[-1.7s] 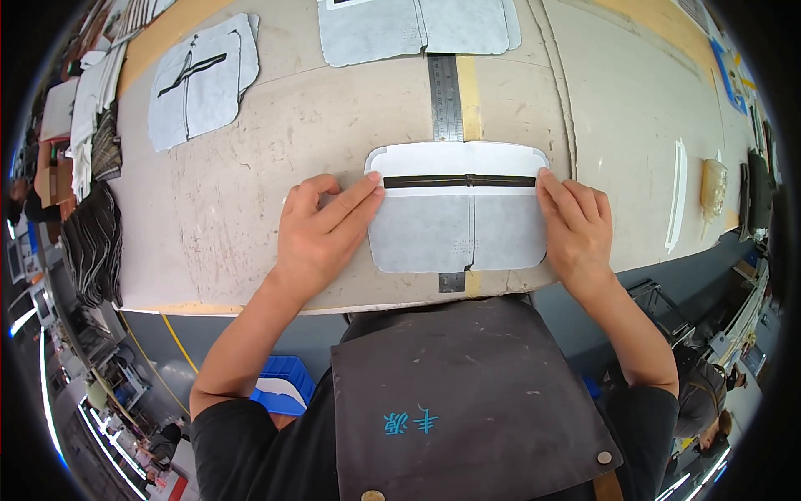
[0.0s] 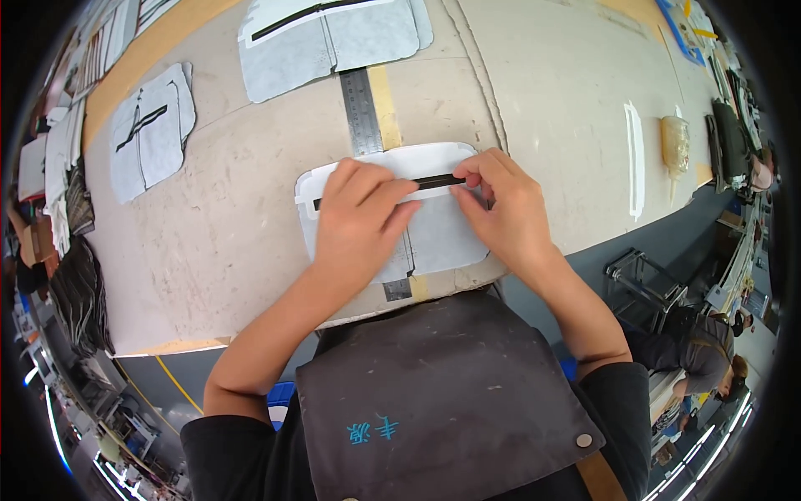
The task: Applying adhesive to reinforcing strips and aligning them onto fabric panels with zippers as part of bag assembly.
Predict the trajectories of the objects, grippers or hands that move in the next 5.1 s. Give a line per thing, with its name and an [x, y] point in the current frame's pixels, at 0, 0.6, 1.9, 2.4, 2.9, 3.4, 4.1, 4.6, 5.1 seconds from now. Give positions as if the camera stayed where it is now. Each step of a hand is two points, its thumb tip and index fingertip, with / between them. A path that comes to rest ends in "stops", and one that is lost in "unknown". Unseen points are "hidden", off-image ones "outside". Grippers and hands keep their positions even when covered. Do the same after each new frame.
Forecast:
white slotted reinforcing strip: [413, 168] [390, 177] [389, 173] [389, 173] [389, 173] [389, 173] [434, 171] [433, 172] [442, 166]
left hand: [406, 205]/[405, 196] [334, 219]/[332, 212] [326, 259]/[330, 224] [306, 240]/[312, 205] [291, 219]/[290, 191] [404, 182]/[404, 150] [416, 187]/[415, 175] [429, 164]/[421, 134] [437, 148]/[418, 148]
right hand: [461, 189]/[463, 178] [421, 206]/[421, 197] [476, 219]/[471, 179] [488, 219]/[480, 176] [522, 182]/[515, 157] [494, 138]/[476, 124] [452, 195]/[440, 161] [448, 194]/[439, 152] [470, 200]/[459, 182]

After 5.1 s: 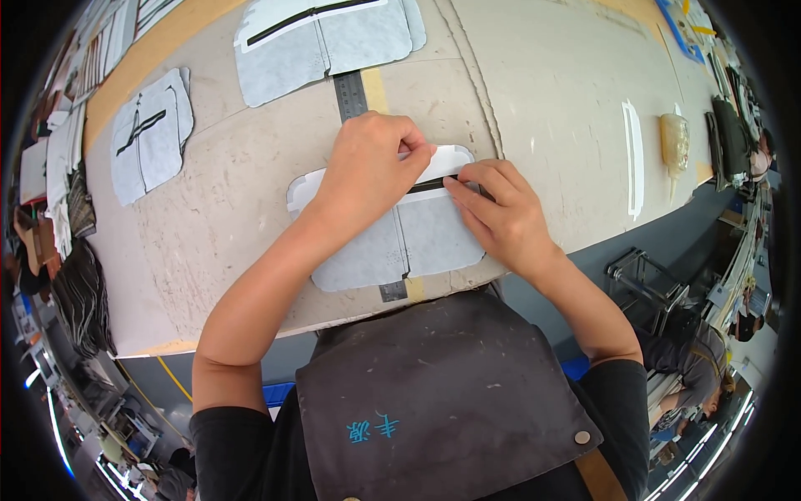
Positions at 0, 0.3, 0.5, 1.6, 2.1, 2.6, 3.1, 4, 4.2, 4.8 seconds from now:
white slotted reinforcing strip: [436, 168] [435, 168] [435, 168] [395, 173] [378, 176] [375, 177] [384, 173] stops
left hand: [431, 150]/[412, 149] [425, 148]/[408, 149] [424, 148]/[408, 150] [372, 150]/[374, 119] [348, 175]/[348, 158] [325, 186]/[321, 182] [389, 239]/[391, 169] [379, 249]/[385, 197] [384, 244]/[382, 172] [310, 266]/[312, 212]
right hand: [465, 201]/[454, 183] [464, 202]/[450, 184] [463, 202]/[452, 185] [454, 197]/[434, 171] [415, 215]/[387, 192] [414, 214]/[388, 187] [418, 209]/[402, 171] [419, 223]/[405, 169] [415, 229]/[402, 170] [471, 220]/[461, 163]

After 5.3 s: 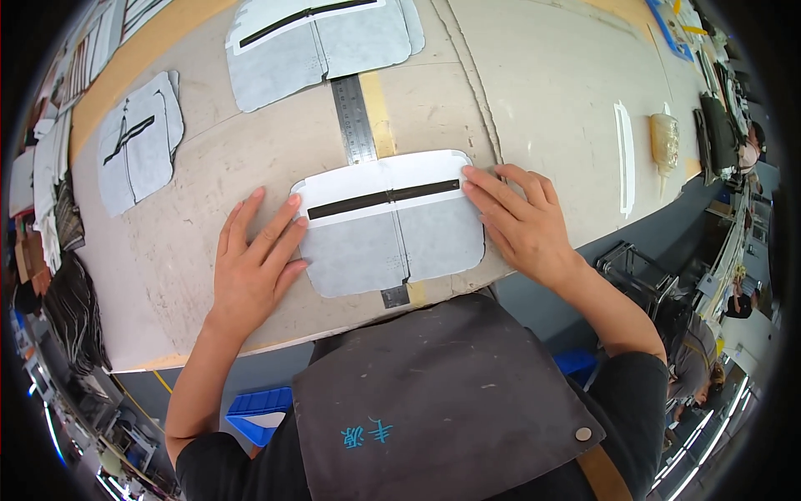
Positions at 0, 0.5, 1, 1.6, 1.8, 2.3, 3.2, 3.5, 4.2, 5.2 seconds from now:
grey-backed black fabric panel with zipper slot: [390, 229] [390, 229] [390, 229] [390, 229] [390, 229] [390, 229] [390, 229] [390, 229] [390, 229] [373, 221]
white slotted reinforcing strip: [383, 180] [383, 180] [356, 183] [354, 184] [353, 185] [351, 184] [332, 187] [332, 187] [332, 187] [369, 176]
left hand: [301, 266]/[298, 226] [310, 237]/[317, 203] [418, 211]/[443, 188] [415, 210]/[443, 189] [416, 211]/[444, 190] [418, 208]/[443, 188] [423, 207]/[447, 163] [411, 220]/[422, 154] [293, 219]/[286, 183] [277, 200]/[277, 203]
right hand: [491, 216]/[473, 187] [487, 213]/[468, 188] [469, 198]/[467, 184] [462, 184]/[471, 179] [464, 186]/[472, 179] [467, 187]/[465, 176] [465, 207]/[456, 162] [457, 215]/[453, 162] [472, 189]/[467, 147] [472, 176]/[463, 146]

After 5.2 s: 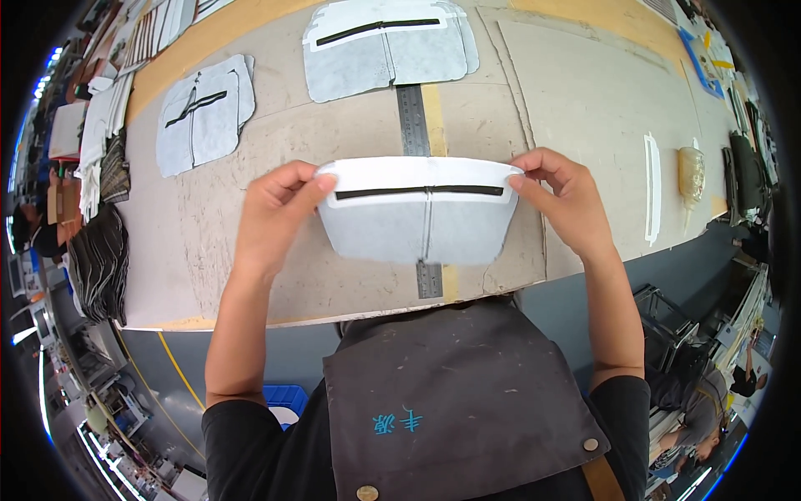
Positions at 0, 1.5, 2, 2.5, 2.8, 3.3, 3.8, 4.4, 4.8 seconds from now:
grey-backed black fabric panel with zipper slot: [419, 215] [336, 202] [336, 202] [336, 202] [336, 202] [336, 202] [342, 199] [358, 255] [379, 217]
white slotted reinforcing strip: [419, 178] hidden hidden hidden hidden hidden hidden [358, 198] [374, 179]
left hand: [334, 184]/[334, 188] [373, 298]/[376, 255] [374, 303]/[373, 258] [368, 300]/[367, 249] [366, 293]/[366, 251] [361, 286]/[321, 216] [305, 261]/[309, 242] [265, 225]/[260, 208] [286, 187]/[298, 185]
right hand: [510, 188]/[504, 160] [383, 230]/[353, 186] [385, 237]/[354, 187] [368, 209]/[346, 163] [373, 208]/[342, 163] [370, 217]/[348, 165] [409, 238]/[384, 181] [423, 181]/[415, 183] [467, 169]/[454, 160]

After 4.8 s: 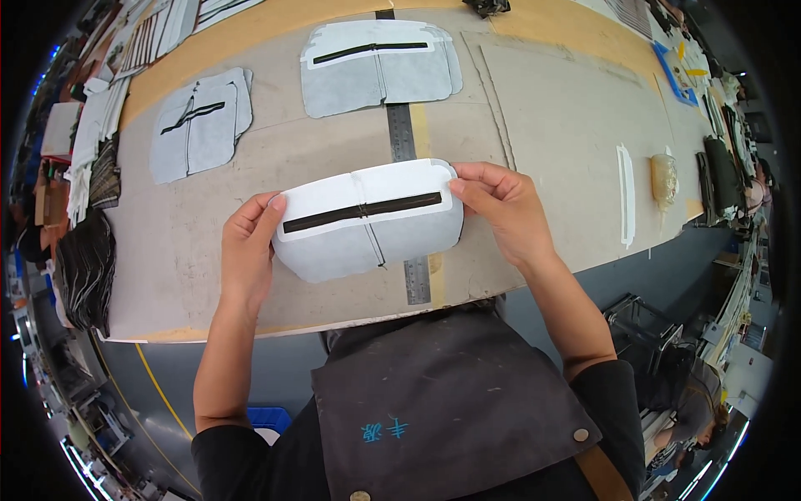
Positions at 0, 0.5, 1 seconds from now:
grey-backed black fabric panel with zipper slot: [368, 227] [375, 221] [383, 222]
white slotted reinforcing strip: [362, 193] [369, 190] [381, 185]
right hand: [451, 182]/[438, 174] [456, 188]/[447, 165] [467, 185]/[461, 157]

